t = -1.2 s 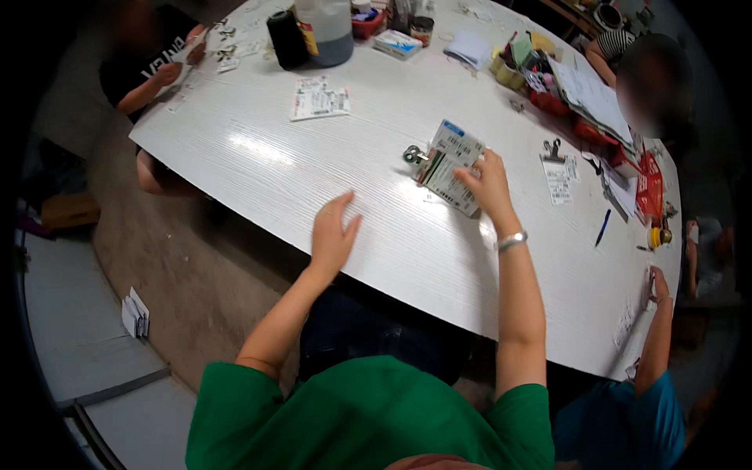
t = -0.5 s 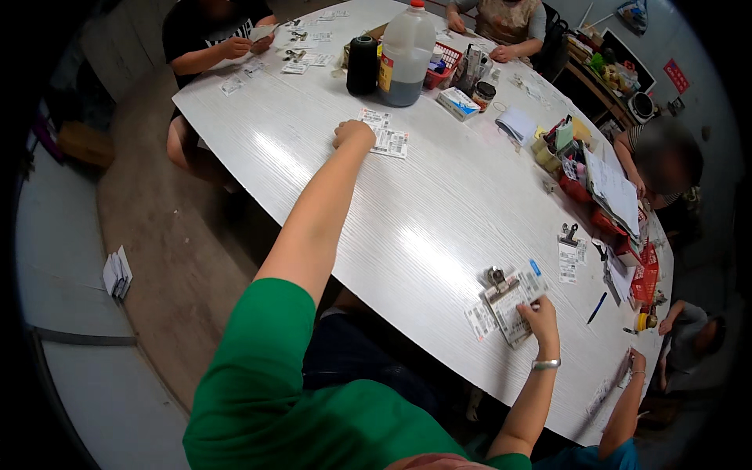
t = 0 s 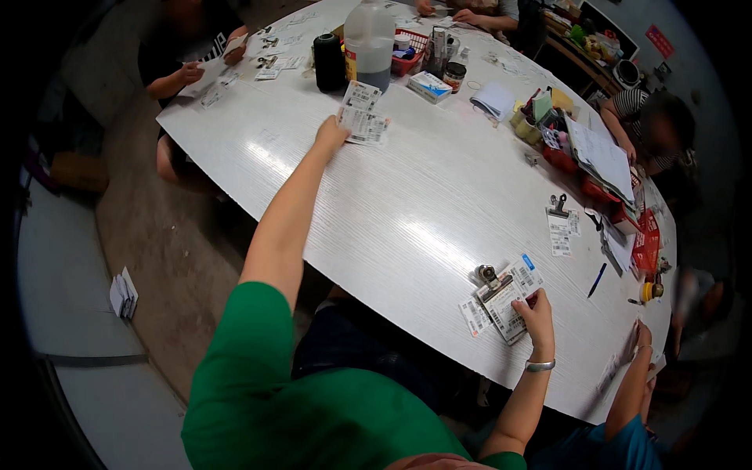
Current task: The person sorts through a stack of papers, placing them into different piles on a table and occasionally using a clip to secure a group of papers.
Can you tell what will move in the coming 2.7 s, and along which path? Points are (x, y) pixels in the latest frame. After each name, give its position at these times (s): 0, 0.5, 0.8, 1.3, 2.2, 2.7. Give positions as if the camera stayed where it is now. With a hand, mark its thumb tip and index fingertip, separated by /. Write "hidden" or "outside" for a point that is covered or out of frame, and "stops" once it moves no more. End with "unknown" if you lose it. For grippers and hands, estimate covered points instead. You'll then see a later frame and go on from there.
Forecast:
stack of labels with metal clip: (509, 298) (510, 309) (533, 327) (487, 351) (509, 455) hidden
loose white printed labels: (362, 116) (429, 220) (428, 227) (410, 224) (590, 400) hidden
left hand: (348, 134)/(339, 121) (406, 220)/(413, 212) (400, 229)/(406, 223) (375, 243)/(378, 240) (543, 383)/(540, 380) outside
right hand: (515, 303)/(524, 294) (515, 312)/(524, 292) (531, 333)/(547, 318) (490, 363)/(500, 354) (498, 464)/(521, 463) unknown

